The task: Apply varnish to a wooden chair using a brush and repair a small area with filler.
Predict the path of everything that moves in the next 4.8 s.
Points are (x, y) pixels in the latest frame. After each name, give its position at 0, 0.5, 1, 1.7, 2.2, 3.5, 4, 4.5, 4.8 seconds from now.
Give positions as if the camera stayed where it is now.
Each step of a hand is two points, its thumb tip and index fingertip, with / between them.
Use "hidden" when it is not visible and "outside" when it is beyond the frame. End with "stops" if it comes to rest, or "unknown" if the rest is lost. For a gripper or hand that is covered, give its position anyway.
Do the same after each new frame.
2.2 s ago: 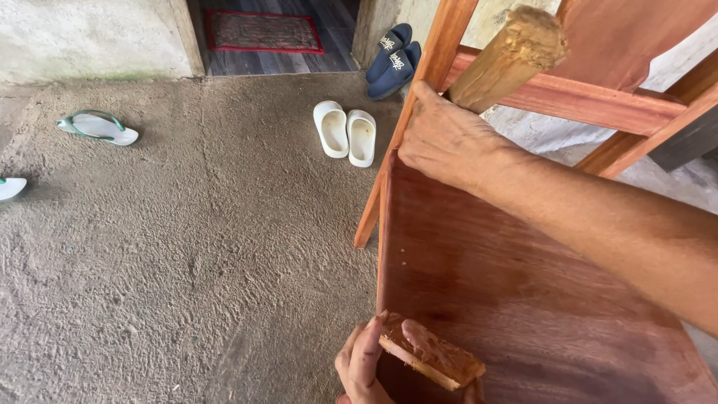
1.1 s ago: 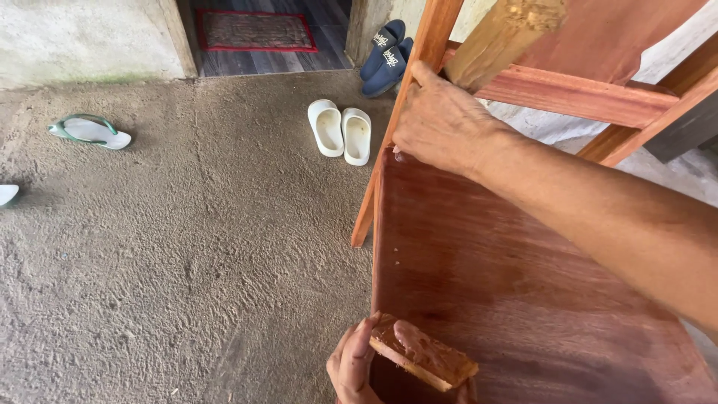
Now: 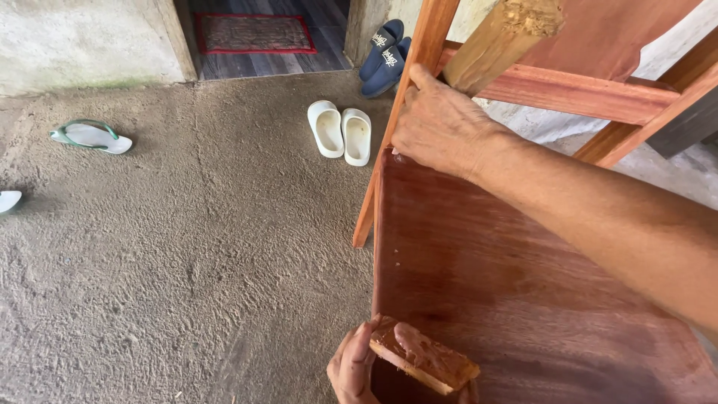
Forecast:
chisel with wooden handle: (471, 70) (476, 72) (475, 78) (475, 71) (596, 93) outside outside outside outside
small wood block with pink filler: (424, 353) (422, 356) (424, 355) (422, 353) (420, 351) outside outside outside outside
left hand: (368, 351)/(370, 323) (370, 360)/(369, 323) (370, 359)/(367, 322) (368, 352)/(368, 321) (398, 355)/(363, 321) outside outside outside outside
right hand: (426, 135)/(440, 133) (443, 133)/(451, 132) (435, 141)/(447, 140) (442, 136)/(451, 133) (532, 60)/(532, 98) outside outside outside outside

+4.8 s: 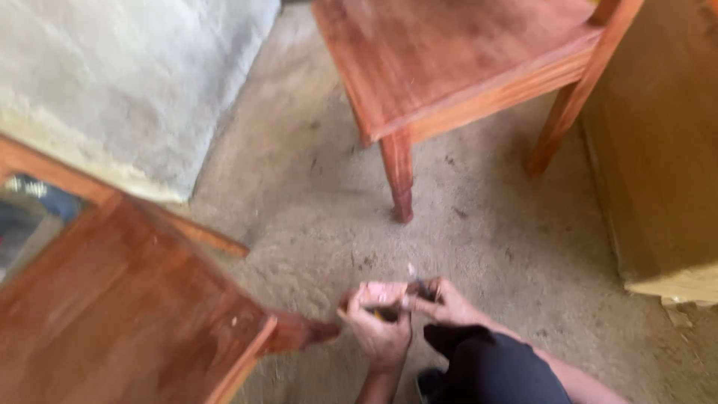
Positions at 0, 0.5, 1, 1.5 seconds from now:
chisel with wooden handle: (429, 294) (444, 279) (474, 273) (486, 267)
small wood block with pink filler: (384, 294) (399, 278) (436, 268) (447, 261)
left hand: (405, 297)/(359, 288) (410, 309)/(370, 279) (402, 309)/(372, 281) (321, 373)/(285, 358)
right hand: (405, 302)/(403, 301) (423, 285)/(414, 283) (453, 267)/(451, 272) (472, 264)/(482, 258)

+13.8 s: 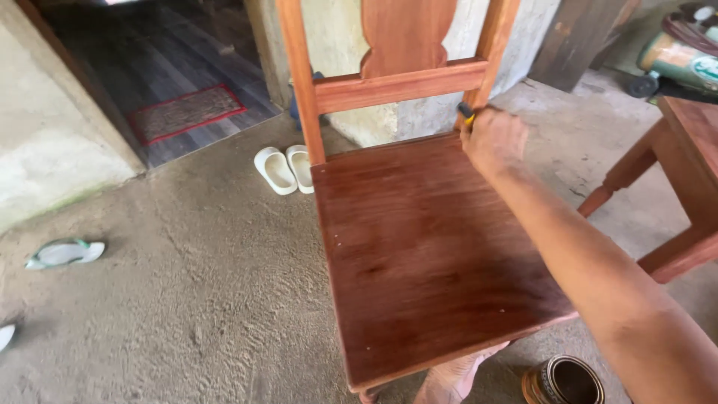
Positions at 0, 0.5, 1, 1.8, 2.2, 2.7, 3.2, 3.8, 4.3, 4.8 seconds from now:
yellow-handled paintbrush: (470, 117) (336, 155) (336, 158) (417, 233) (628, 264) (549, 205) (376, 249) (459, 263) (646, 222) (520, 334)
reddish wooden chair: hidden hidden hidden (437, 240) (453, 255) (437, 244) (448, 243) stops
right hand: (458, 127)/(474, 129) (335, 169)/(331, 156) (332, 170)/(332, 162) (412, 254)/(414, 248) (607, 294)/(605, 290) (529, 216)/(530, 214) (389, 265)/(399, 268) (476, 276)/(485, 288) (622, 234)/(641, 242) (511, 351)/(498, 351)

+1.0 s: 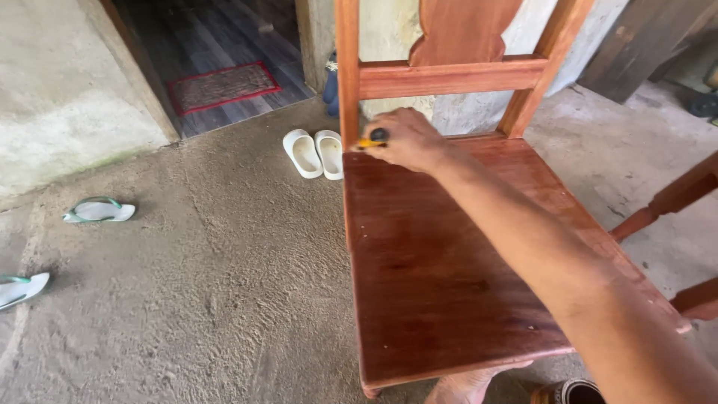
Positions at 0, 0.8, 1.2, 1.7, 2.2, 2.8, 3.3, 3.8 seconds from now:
yellow-handled paintbrush: (370, 141) (448, 223) (671, 280) (591, 209) (404, 235) (488, 260) (699, 238) (547, 337)
reddish wooden chair: hidden (464, 235) (480, 251) (464, 239) stops
right hand: (365, 153)/(365, 145) (441, 244)/(443, 239) (644, 308)/(642, 304) (567, 218)/(568, 217) (416, 253)/(426, 257) (504, 274)/(512, 287) (669, 248)/(688, 259) (537, 352)/(522, 351)

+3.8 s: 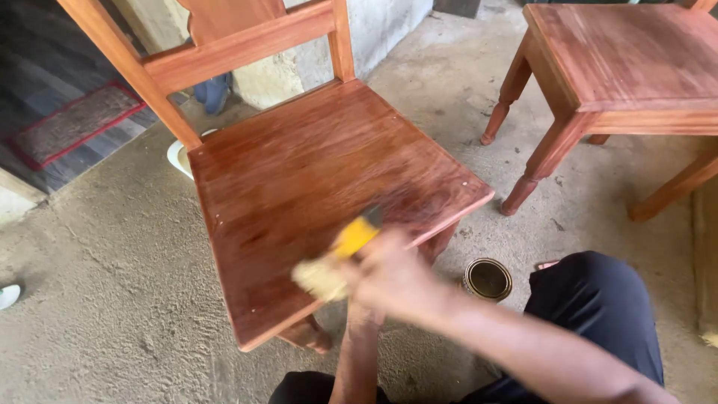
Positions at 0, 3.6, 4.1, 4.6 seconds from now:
reddish wooden chair: (325, 191) hidden hidden (316, 210)

